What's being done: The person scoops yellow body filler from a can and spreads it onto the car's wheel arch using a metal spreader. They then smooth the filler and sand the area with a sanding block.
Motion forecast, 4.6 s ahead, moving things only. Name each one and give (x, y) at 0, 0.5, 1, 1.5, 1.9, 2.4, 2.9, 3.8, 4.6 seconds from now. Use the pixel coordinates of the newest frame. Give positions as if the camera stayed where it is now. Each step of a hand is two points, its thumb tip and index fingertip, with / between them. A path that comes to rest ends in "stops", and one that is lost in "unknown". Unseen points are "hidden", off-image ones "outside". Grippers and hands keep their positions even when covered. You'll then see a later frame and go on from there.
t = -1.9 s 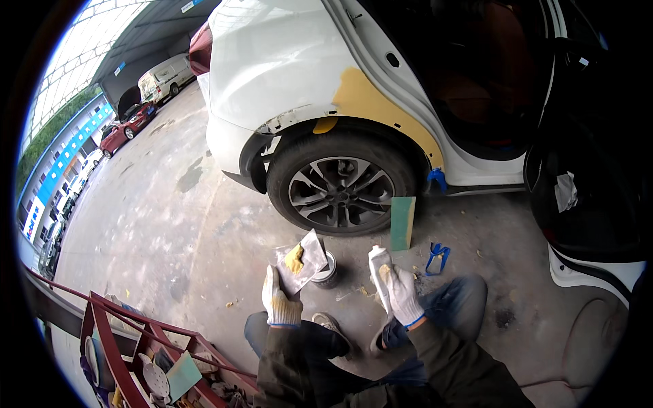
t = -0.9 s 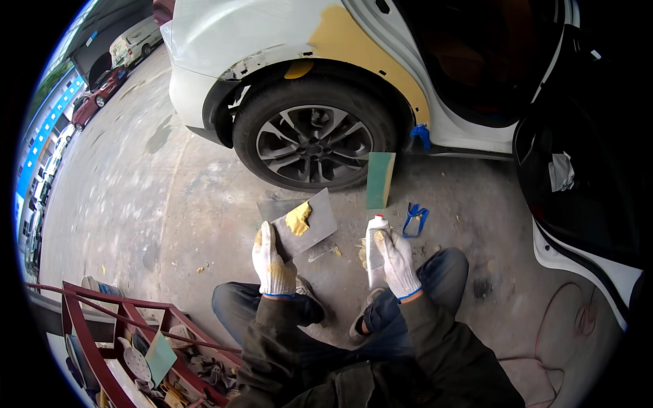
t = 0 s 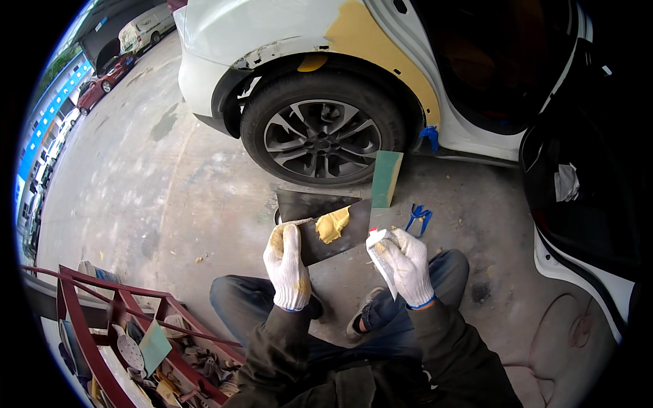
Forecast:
white hardener tube: (381, 257) (382, 258) (379, 258) (361, 248) (323, 218) (293, 216) stops
metal spreader: (335, 231) (341, 241) (340, 242) (299, 228) (246, 251) (279, 250) (299, 255) (305, 250) (326, 262)
metal spreader: (306, 205) (317, 211) (321, 216) (277, 208) (228, 236) (268, 227) (359, 246) (355, 237) (337, 240)
left hand: (288, 227)/(299, 225) (294, 237)/(307, 232) (300, 243)/(310, 236) (264, 235)/(273, 229) (213, 257)/(226, 252) (252, 238)/(266, 242) (264, 247)/(275, 242) (263, 241)/(278, 245) (285, 242)/(292, 242)
right hand: (379, 242)/(372, 242) (379, 245)/(372, 244) (377, 242)/(369, 245) (348, 227)/(344, 234) (326, 209)/(325, 208) (276, 215)/(268, 222) (364, 228)/(354, 226) (358, 219)/(368, 229) (352, 247)/(338, 234)

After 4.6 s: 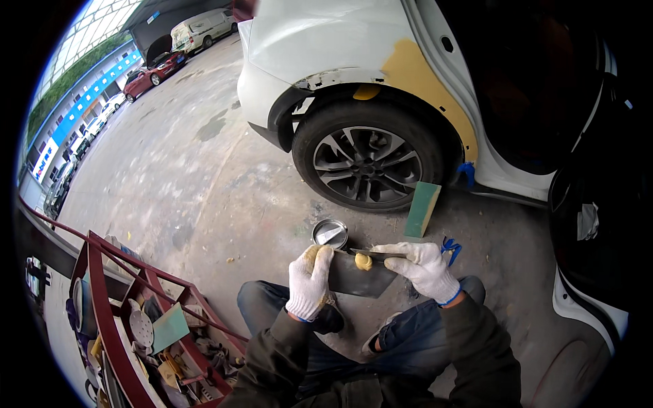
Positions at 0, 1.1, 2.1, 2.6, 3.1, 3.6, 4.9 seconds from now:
metal spreader: (360, 274) (349, 257) (354, 255) (352, 250) (356, 267) (356, 255) (362, 252)
metal spreader: (375, 254) (364, 262) (360, 262) (357, 264) (377, 247) (370, 266) (377, 268)
left hand: (327, 251)/(332, 252) (318, 246)/(322, 247) (319, 242)/(324, 246) (317, 238)/(323, 241) (321, 246)/(327, 249) (320, 242)/(325, 242) (325, 240)/(333, 239)
right hand: (388, 262)/(377, 248) (379, 272)/(368, 263) (371, 279)/(360, 269) (379, 274)/(365, 269) (397, 258)/(391, 248) (372, 286)/(359, 276) (379, 293)/(364, 283)

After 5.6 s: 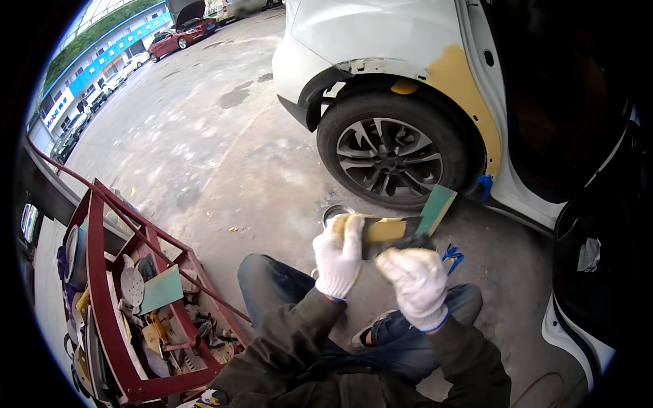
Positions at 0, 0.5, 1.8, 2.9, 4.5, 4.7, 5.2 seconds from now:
metal spreader: (388, 235) (383, 254) (394, 264) (386, 237) (382, 234) (382, 233) (381, 250)
metal spreader: (403, 248) (407, 240) (416, 227) (402, 253) (399, 251) (403, 248) (415, 242)
left hand: (354, 220)/(357, 219) (353, 224)/(358, 224) (372, 237)/(373, 239) (352, 217)/(356, 223) (348, 217)/(353, 223) (347, 215)/(354, 219) (346, 220)/(353, 223)
right hand: (392, 269)/(384, 260) (420, 254)/(411, 237) (428, 240)/(423, 223) (389, 277)/(380, 265) (392, 267)/(387, 257) (390, 271)/(382, 259) (424, 251)/(416, 236)

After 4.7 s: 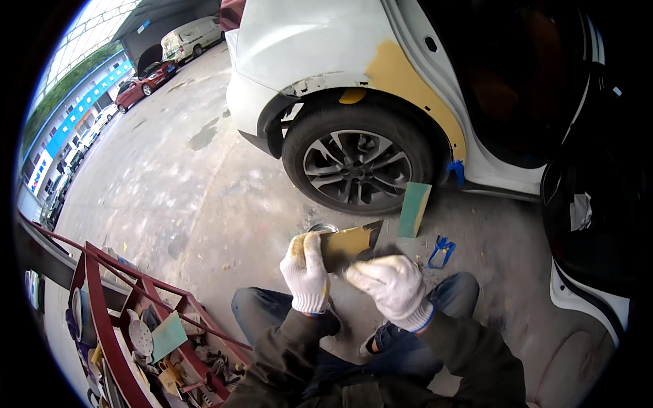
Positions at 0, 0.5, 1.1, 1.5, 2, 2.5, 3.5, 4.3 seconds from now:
metal spreader: (349, 245) (352, 262) (347, 249) (367, 268) (358, 246) (356, 244) (351, 248) (356, 241)
metal spreader: (371, 256) (381, 247) (371, 257) (391, 239) (376, 260) (376, 257) (370, 260) (368, 254)
left hand: (310, 236)/(319, 237) (311, 241)/(320, 242) (330, 243)/(340, 242) (332, 244)/(339, 246) (321, 235)/(326, 238) (320, 238)/(327, 239) (315, 238)/(321, 239) (323, 232)/(328, 233)
right hand: (364, 280)/(351, 271) (392, 254)/(381, 241) (377, 234)/(376, 243) (398, 243)/(386, 232) (376, 286)/(361, 273) (365, 284)/(352, 272) (368, 283)/(352, 274) (383, 272)/(372, 260)

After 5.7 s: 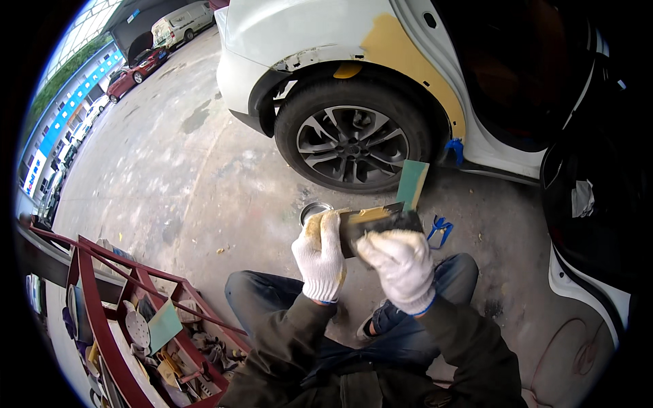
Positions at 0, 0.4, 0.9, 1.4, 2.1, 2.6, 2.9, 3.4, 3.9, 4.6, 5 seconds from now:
metal spreader: (365, 222) (379, 248) (358, 224) (355, 223) (371, 250) (351, 230) (351, 235) (359, 247) (354, 224) (351, 232) (353, 234)
metal spreader: (385, 227) (393, 222) (379, 241) (375, 236) (385, 228) (394, 229) (379, 229) (378, 230) (379, 227) (381, 228) (383, 209)
left hand: (328, 217)/(333, 216) (347, 221)/(352, 221) (318, 211)/(325, 214) (316, 213)/(324, 213) (336, 224)/(339, 223) (309, 215)/(321, 216) (346, 236)/(351, 233) (326, 222)/(331, 222) (321, 220)/(326, 221) (320, 219)/(326, 219) (319, 214)/(326, 216)
right hand: (372, 251)/(363, 246) (404, 232)/(393, 215) (375, 268)/(361, 258) (366, 263)/(354, 254) (397, 239)/(386, 222) (404, 210)/(414, 229) (393, 209)/(390, 224) (395, 236)/(384, 224) (373, 261)/(361, 247) (381, 247)/(374, 236) (392, 235)/(380, 218)

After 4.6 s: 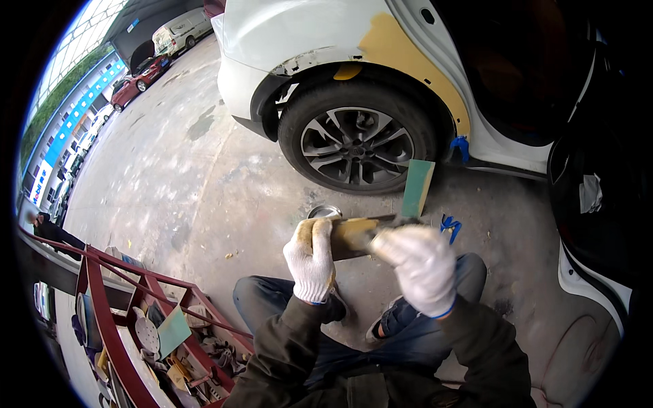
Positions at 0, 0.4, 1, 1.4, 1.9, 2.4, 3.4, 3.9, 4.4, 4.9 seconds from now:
metal spreader: (356, 236) (358, 238) (359, 223) (351, 227) (357, 237) (355, 225) (315, 234) (295, 200) (310, 149) (364, 110)
metal spreader: (386, 232) (387, 213) (380, 228) (364, 241) (390, 210) (366, 244) (365, 220) (325, 150) (336, 146) (433, 146)
left hand: (325, 223)/(331, 223) (324, 219)/(331, 221) (324, 220)/(331, 219) (315, 219)/(321, 217) (319, 220)/(327, 220) (316, 217)/(323, 216) (268, 223)/(283, 219) (274, 205)/(281, 199) (288, 129)/(295, 134) (334, 93)/(343, 98)
right hand: (386, 251)/(378, 241) (397, 239)/(384, 221) (368, 257)/(357, 247) (376, 258)/(362, 250) (394, 237)/(381, 222) (371, 260)/(359, 254) (374, 197)/(379, 214) (336, 150)/(334, 146) (344, 150)/(339, 143) (434, 152)/(437, 146)

